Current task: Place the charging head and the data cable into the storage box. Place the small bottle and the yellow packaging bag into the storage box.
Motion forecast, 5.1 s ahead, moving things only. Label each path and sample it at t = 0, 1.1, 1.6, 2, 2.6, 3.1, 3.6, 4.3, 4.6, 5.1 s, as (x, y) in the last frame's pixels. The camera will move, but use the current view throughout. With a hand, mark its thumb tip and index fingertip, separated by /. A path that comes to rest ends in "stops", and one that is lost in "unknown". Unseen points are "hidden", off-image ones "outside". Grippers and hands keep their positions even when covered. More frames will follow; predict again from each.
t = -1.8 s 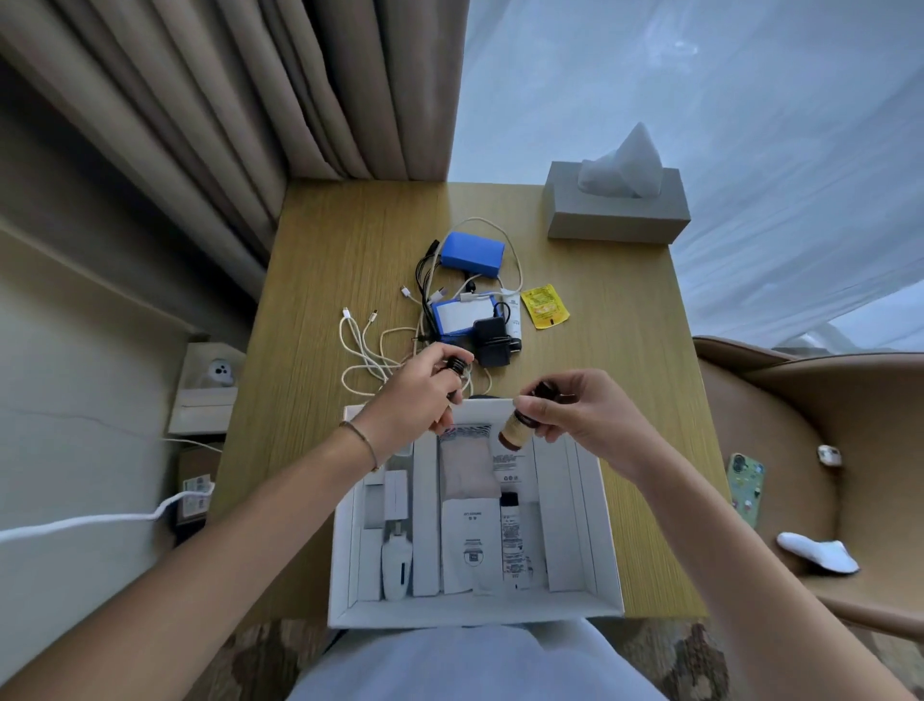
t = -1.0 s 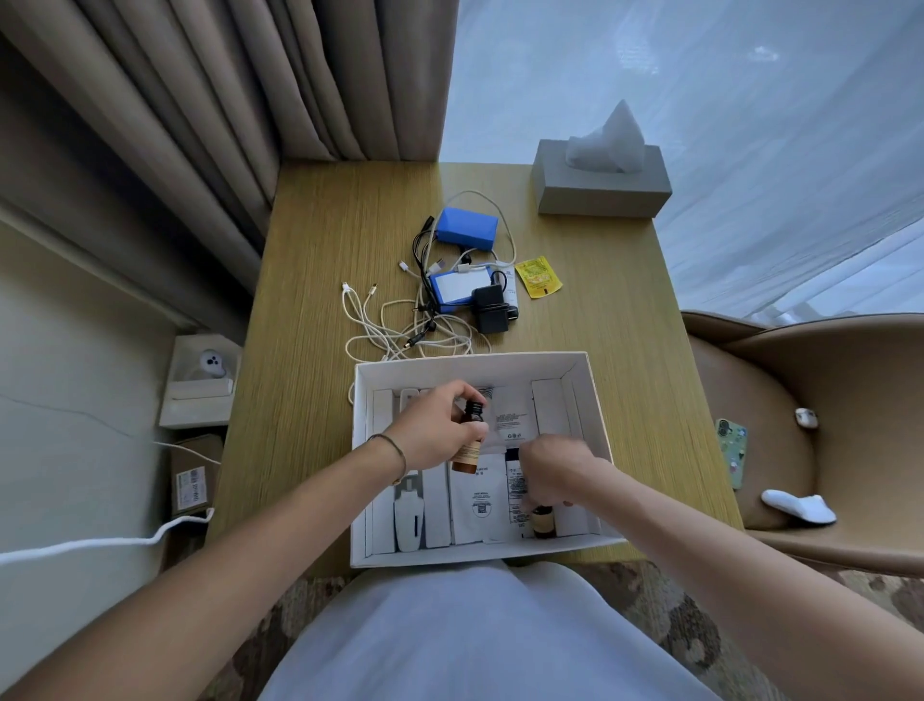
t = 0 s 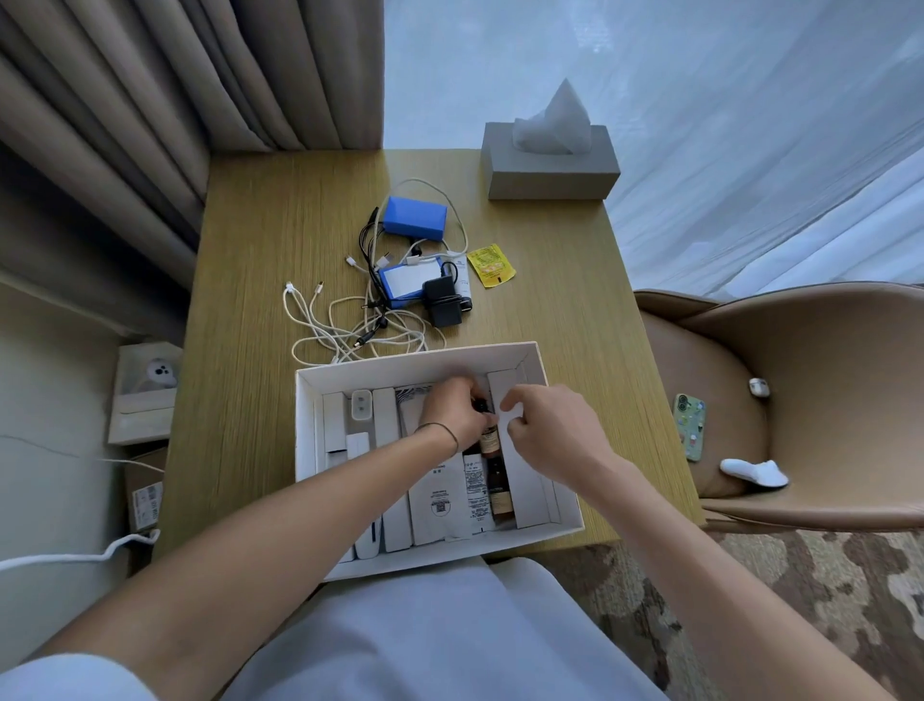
yellow packet: (491, 264) (491, 264) (486, 258) (492, 266) (533, 261) (548, 261) (534, 256) (468, 424) (445, 490) (433, 506)
white tube with black cap: (461, 278) (461, 278) (461, 278) (461, 278) (481, 265) (500, 254) (487, 248) (388, 359) (383, 398) (395, 430)
left hand: (495, 417)/(491, 409) (444, 305)/(458, 302) (447, 279)/(458, 277) (462, 262)/(469, 264) (477, 269)/(467, 252) (511, 257)/(501, 226) (505, 243)/(484, 212) (401, 331)/(390, 308) (399, 372)/(388, 350) (403, 419)/(403, 383)
right hand: (518, 410)/(502, 398) (527, 264)/(509, 266) (488, 261)/(505, 255) (496, 267)/(504, 232) (525, 255)/(527, 261) (547, 249)/(544, 262) (533, 239)/(527, 244) (465, 399)/(467, 403) (450, 467)/(442, 462) (444, 474)/(435, 454)

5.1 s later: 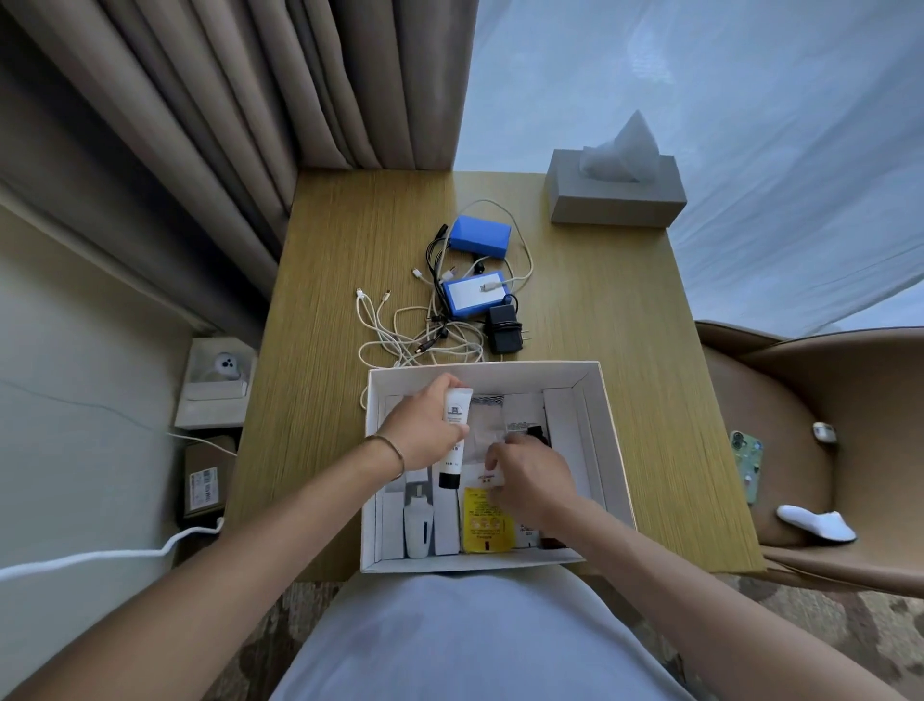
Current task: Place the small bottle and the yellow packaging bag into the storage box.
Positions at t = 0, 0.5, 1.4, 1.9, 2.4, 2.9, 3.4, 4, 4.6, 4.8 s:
white tube with black cap: (455, 435) (471, 436) (461, 454) stops
black charger with cord: (504, 328) (504, 328) (504, 328) (509, 327) (517, 323) (510, 306) (461, 289) (476, 399) (473, 428) (478, 438)
left hand: (464, 425)/(465, 390) (483, 432)/(472, 389) (475, 333)/(481, 322) (511, 328)/(497, 304) (532, 332)/(510, 294) (538, 325)/(528, 285) (471, 269)/(489, 283) (467, 388)/(504, 357) (467, 416)/(456, 375) (469, 421)/(461, 404)
right hand: (497, 484)/(489, 464) (532, 455)/(516, 449) (539, 339)/(526, 339) (567, 303)/(553, 303) (596, 311)/(582, 311) (565, 284)/(555, 295) (500, 313)/(481, 279) (499, 384)/(500, 396) (492, 413)/(484, 395) (494, 459)/(487, 403)

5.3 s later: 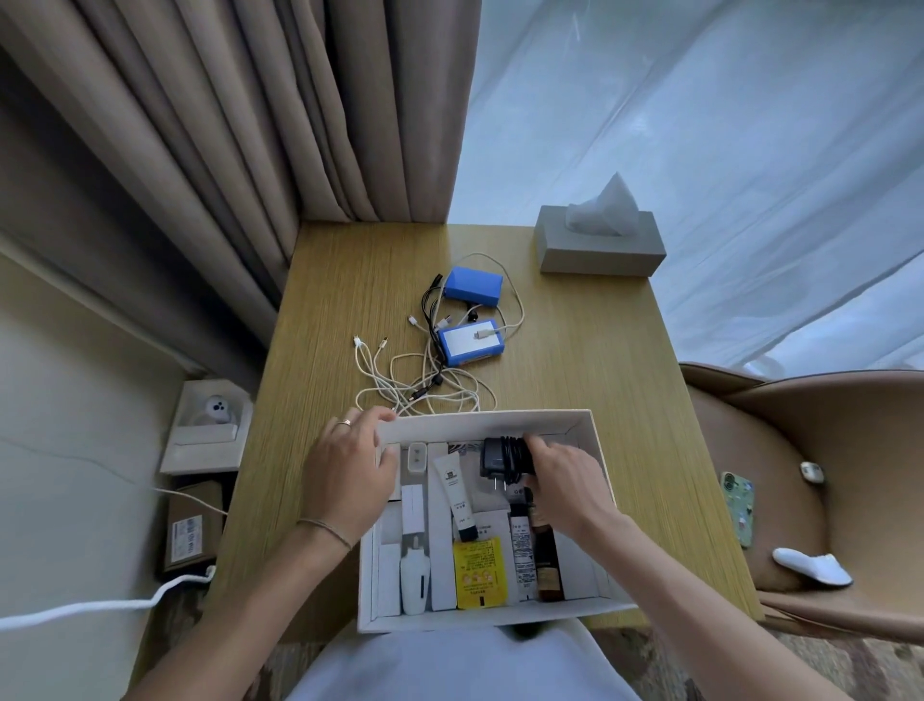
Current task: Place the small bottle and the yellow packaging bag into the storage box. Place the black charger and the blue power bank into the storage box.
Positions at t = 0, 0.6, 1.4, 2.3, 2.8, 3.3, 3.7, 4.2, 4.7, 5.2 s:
blue power bank: (471, 341) (471, 341) (471, 341) (494, 333) (503, 270) (440, 263) (451, 372) (457, 454) (499, 585) (488, 584)
left hand: (384, 446)/(393, 423) (378, 441)/(381, 410) (443, 361)/(449, 357) (499, 348)/(482, 328) (503, 243)/(511, 268) (455, 277)/(451, 272) (452, 390)/(454, 387) (429, 408)/(434, 428) (413, 477)/(442, 445) (480, 581)/(476, 547)
right hand: (533, 474)/(531, 455) (539, 470)/(532, 440) (518, 349)/(508, 347) (558, 349)/(548, 349) (538, 313)/(542, 273) (497, 354)/(516, 381) (460, 428)/(449, 341) (477, 481)/(455, 416) (497, 588)/(511, 573) (491, 556)/(499, 553)

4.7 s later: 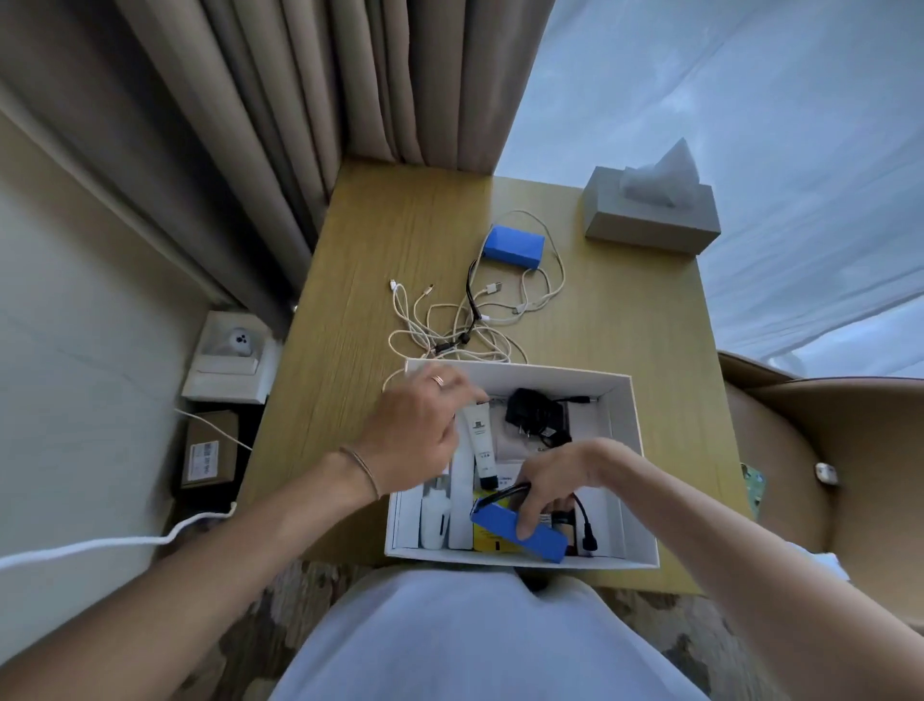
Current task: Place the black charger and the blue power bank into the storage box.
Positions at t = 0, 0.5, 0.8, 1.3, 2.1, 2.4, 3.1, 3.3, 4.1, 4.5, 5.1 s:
blue power bank: (520, 532) (508, 529) (507, 527) (503, 521) stops
blue power bank: (514, 247) (514, 247) (514, 247) (514, 247) (514, 247) (516, 247) (525, 272) (523, 260) (511, 209) (500, 242) (479, 202)
left hand: (450, 417)/(482, 389) (503, 525)/(501, 494) (503, 512)/(491, 496) (480, 453)/(466, 458) (527, 274)/(531, 274) (526, 253)/(534, 243) (521, 261)/(548, 244) (525, 257)/(557, 231) (546, 217)/(533, 148) (509, 224)/(509, 202) (479, 164)/(493, 168)
right hand: (518, 534)/(531, 522) (514, 504)/(521, 502) (531, 481)/(536, 483) (564, 433)/(565, 452) (588, 284)/(576, 283) (581, 276)/(573, 277) (592, 281)/(580, 280) (593, 275)/(581, 275) (554, 199)/(535, 200) (535, 195)/(533, 195) (601, 177)/(555, 210)

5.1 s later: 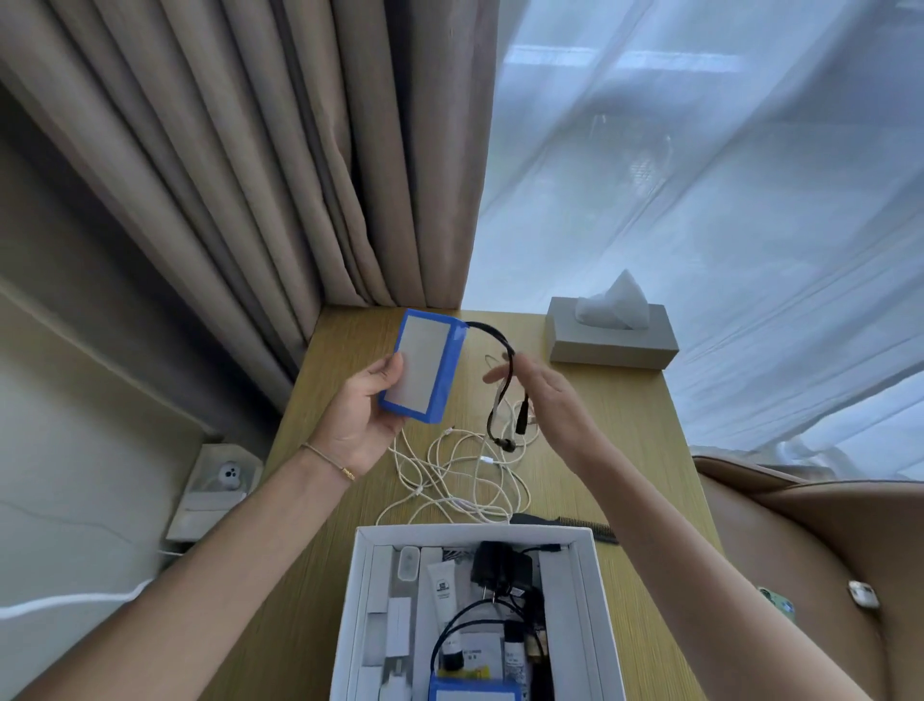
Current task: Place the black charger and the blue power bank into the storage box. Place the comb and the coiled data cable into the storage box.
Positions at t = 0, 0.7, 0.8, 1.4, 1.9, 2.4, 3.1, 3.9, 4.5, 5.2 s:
blue power bank: (423, 366) (401, 366) (411, 380) (453, 428) (511, 507) (477, 675) (491, 654) (475, 648) stops
left hand: (402, 356)/(423, 348) (379, 352)/(399, 349) (393, 364)/(411, 362) (425, 456)/(481, 475) (454, 606)/(428, 642) (456, 630)/(429, 680) (455, 557)/(451, 602) (439, 560)/(452, 555) (448, 559)/(454, 555) (472, 468)/(484, 470)
right hand: (518, 353)/(483, 381) (519, 381)/(501, 387) (523, 349)/(484, 367) (482, 424)/(478, 451) (523, 534)/(510, 494) (491, 645)/(502, 665) (510, 665)/(531, 672) (499, 630)/(509, 613) (519, 589)/(520, 607) (573, 531)/(569, 515)

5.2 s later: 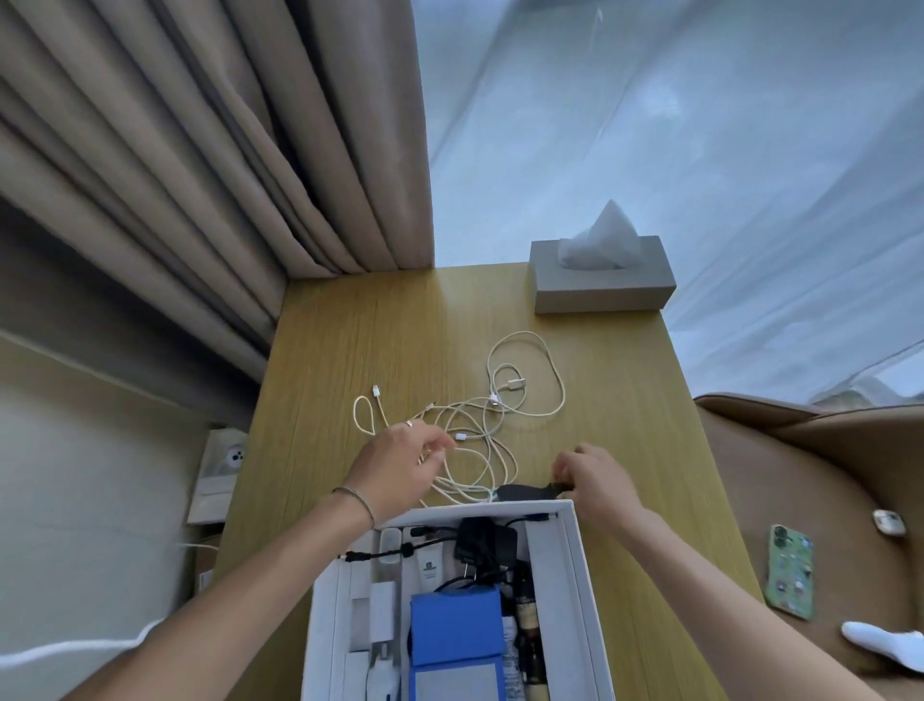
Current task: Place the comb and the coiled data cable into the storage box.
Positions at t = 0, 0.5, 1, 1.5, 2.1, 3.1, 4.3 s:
black comb: (540, 491) (557, 456) (548, 430) (513, 460) (434, 600) (419, 636) (419, 636)
white data cable: (518, 379) (518, 379) (517, 379) (497, 381) (424, 427) (298, 357) (355, 408)
left hand: (439, 447)/(454, 446) (445, 432)/(459, 439) (471, 397)/(470, 403) (455, 371)/(453, 404) (386, 389)/(384, 413) (109, 240)/(127, 264) (286, 359)/(319, 399)
right hand: (564, 495)/(559, 479) (577, 469)/(583, 465) (553, 448)/(556, 455) (527, 481)/(539, 497) (453, 552)/(457, 568) (432, 415)/(420, 440) (392, 446)/(382, 481)

